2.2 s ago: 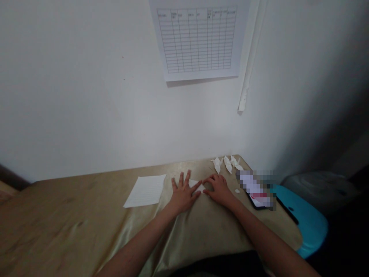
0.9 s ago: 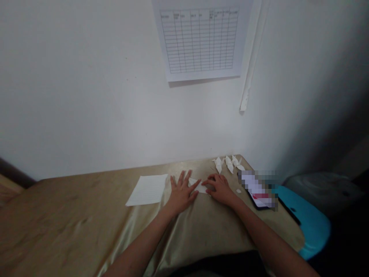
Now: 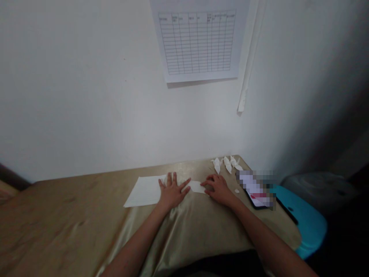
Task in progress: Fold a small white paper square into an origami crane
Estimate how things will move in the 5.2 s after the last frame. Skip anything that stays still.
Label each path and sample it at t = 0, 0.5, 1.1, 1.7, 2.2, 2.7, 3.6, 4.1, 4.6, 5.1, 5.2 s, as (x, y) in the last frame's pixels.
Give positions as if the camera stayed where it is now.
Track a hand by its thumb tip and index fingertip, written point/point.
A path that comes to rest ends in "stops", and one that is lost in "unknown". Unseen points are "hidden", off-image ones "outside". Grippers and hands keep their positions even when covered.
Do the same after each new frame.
small folded white paper: (196, 186) (192, 183) (195, 185) (196, 186) (197, 185) (204, 177) (198, 191) stops
left hand: (189, 187)/(188, 179) (188, 188)/(184, 177) (191, 188)/(188, 178) (188, 184)/(186, 179) (184, 182)/(184, 182) (185, 180)/(185, 176) (194, 192)/(195, 183) (194, 190)/(197, 186) (192, 192)/(197, 183) (192, 192)/(195, 188) (192, 192)/(195, 188)
right hand: (206, 191)/(201, 185) (206, 190)/(201, 184) (204, 189)/(202, 184) (206, 189)/(203, 183) (207, 187)/(206, 186) (212, 180)/(211, 182) (204, 191)/(200, 191) (202, 191)/(199, 190) stops

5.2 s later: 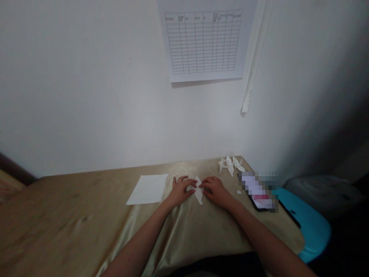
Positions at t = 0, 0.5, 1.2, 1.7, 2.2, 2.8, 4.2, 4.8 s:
left hand: (194, 191)/(197, 188) (195, 190)/(196, 189) (195, 194)/(196, 189) (195, 201)/(197, 189) (196, 203)/(195, 192) (195, 197)/(193, 197) (195, 191)/(197, 189) (196, 187)/(197, 184)

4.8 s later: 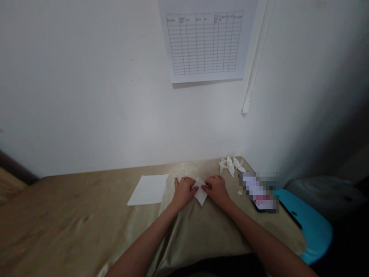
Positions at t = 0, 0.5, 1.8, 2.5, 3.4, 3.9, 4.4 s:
left hand: (197, 187)/(197, 184) (198, 188)/(197, 186) (198, 189)/(197, 184) (195, 190)/(197, 185) (199, 197)/(199, 185) (200, 200)/(198, 183) (202, 203)/(199, 183)
right hand: (203, 186)/(204, 187) (203, 187)/(204, 187) (203, 188)/(204, 185) (206, 191)/(203, 187) (207, 193)/(202, 186) (205, 193)/(202, 186) (204, 192)/(202, 184)

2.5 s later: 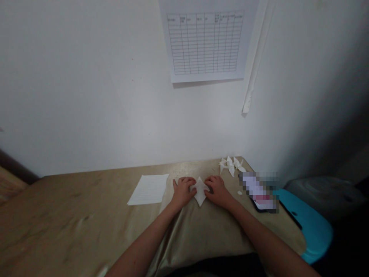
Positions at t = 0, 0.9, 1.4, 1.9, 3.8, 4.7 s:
left hand: (195, 190)/(197, 185) (200, 196)/(199, 185) (200, 200)/(199, 183) (202, 203)/(199, 183) (196, 182)/(197, 181) (195, 179)/(195, 181)

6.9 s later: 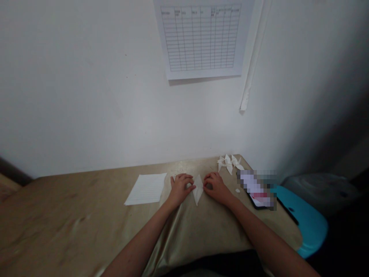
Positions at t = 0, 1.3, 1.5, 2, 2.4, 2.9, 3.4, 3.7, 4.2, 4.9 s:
small folded white paper: (198, 189) (197, 188) (197, 189) (197, 189) (197, 189) (194, 184) stops
left hand: (194, 187)/(194, 185) (193, 187)/(191, 180) (193, 187)/(191, 180) (193, 187)/(190, 180) (193, 187)/(191, 184) (191, 184)/(189, 187) (192, 186)/(195, 181) (194, 187)/(198, 179) (194, 187)/(197, 179) (194, 186)/(194, 175)
right hand: (205, 188)/(204, 188) (196, 191)/(200, 188) (195, 191)/(200, 188) (195, 196)/(200, 188) (198, 205)/(200, 187) (204, 193)/(197, 189) (202, 192)/(197, 189) stops

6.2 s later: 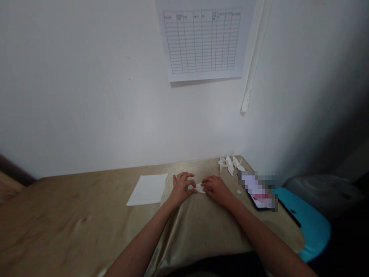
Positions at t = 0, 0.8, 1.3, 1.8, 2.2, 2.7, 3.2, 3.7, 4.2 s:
left hand: (196, 191)/(195, 188) (191, 189)/(191, 187) (190, 187)/(195, 182) (190, 185)/(192, 183) (200, 195)/(203, 185) (196, 192)/(195, 182) (194, 191)/(191, 180) (191, 187)/(187, 175) (201, 192)/(203, 180)
right hand: (205, 189)/(200, 186) (205, 189)/(200, 187) (205, 188)/(204, 184) (205, 188)/(204, 186) (206, 190)/(208, 190) stops

